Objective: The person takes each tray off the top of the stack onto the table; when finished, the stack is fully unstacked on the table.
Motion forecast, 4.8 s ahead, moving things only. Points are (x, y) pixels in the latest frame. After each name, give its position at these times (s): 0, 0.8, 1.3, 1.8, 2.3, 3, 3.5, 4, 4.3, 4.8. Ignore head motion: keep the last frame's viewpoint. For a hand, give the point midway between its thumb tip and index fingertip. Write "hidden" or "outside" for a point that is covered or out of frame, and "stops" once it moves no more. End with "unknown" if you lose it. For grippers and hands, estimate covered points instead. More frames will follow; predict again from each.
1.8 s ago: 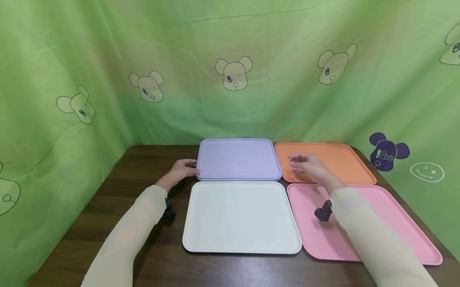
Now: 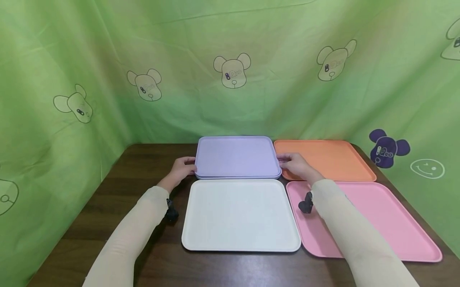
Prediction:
lavender tray: (237, 156) (232, 156) (225, 157) (208, 157) (187, 154) (160, 159) (155, 163) stops
left hand: (208, 164) (203, 163) (196, 164) (179, 164) (157, 164) (129, 169) (122, 172) (124, 174) (128, 177) (132, 177)

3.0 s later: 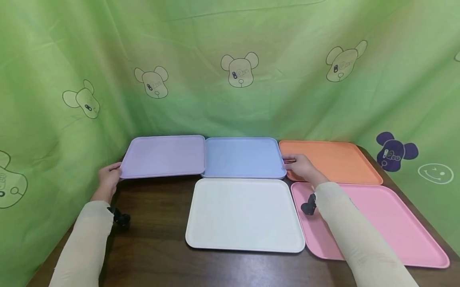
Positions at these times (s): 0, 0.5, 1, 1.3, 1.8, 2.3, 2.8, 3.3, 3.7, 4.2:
left hand: (134, 166) (127, 169) (129, 171) (133, 174) (137, 174) (138, 176) (139, 173) (139, 171) (147, 161) (175, 156)

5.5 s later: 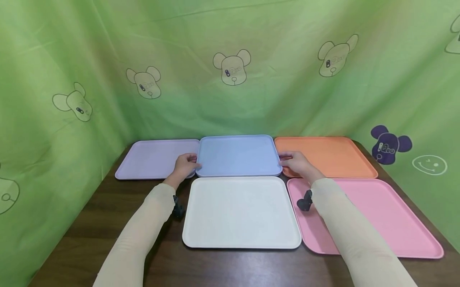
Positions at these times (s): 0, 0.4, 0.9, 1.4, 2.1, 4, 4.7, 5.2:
light blue tray: (239, 155) (238, 155) (235, 154) (231, 157) (220, 162) (137, 194) (133, 207) (134, 210)
left hand: (211, 160) (210, 160) (208, 157) (203, 160) (190, 161) (100, 202) (97, 211) unknown

